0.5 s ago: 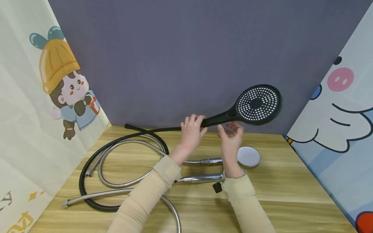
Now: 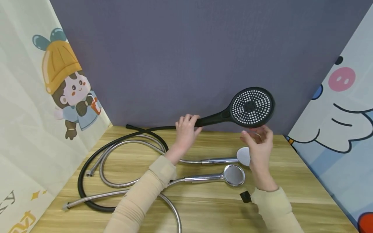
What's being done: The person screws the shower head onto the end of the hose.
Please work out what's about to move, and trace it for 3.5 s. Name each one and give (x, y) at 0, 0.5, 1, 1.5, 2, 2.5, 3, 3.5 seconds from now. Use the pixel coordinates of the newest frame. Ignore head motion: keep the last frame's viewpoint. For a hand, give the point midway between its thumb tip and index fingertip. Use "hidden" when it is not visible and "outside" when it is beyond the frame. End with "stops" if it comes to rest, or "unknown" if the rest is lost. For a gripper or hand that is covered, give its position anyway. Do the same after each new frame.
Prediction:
black shower head: (241, 111) (241, 123) (238, 128) (235, 130) (233, 133) (231, 136) (230, 136) (229, 138)
left hand: (204, 122) (202, 129) (201, 133) (194, 139) (179, 164) (161, 178) (156, 177) (157, 170)
right hand: (253, 128) (271, 126) (266, 129) (261, 129) (256, 133) (253, 136) (251, 138) (249, 140)

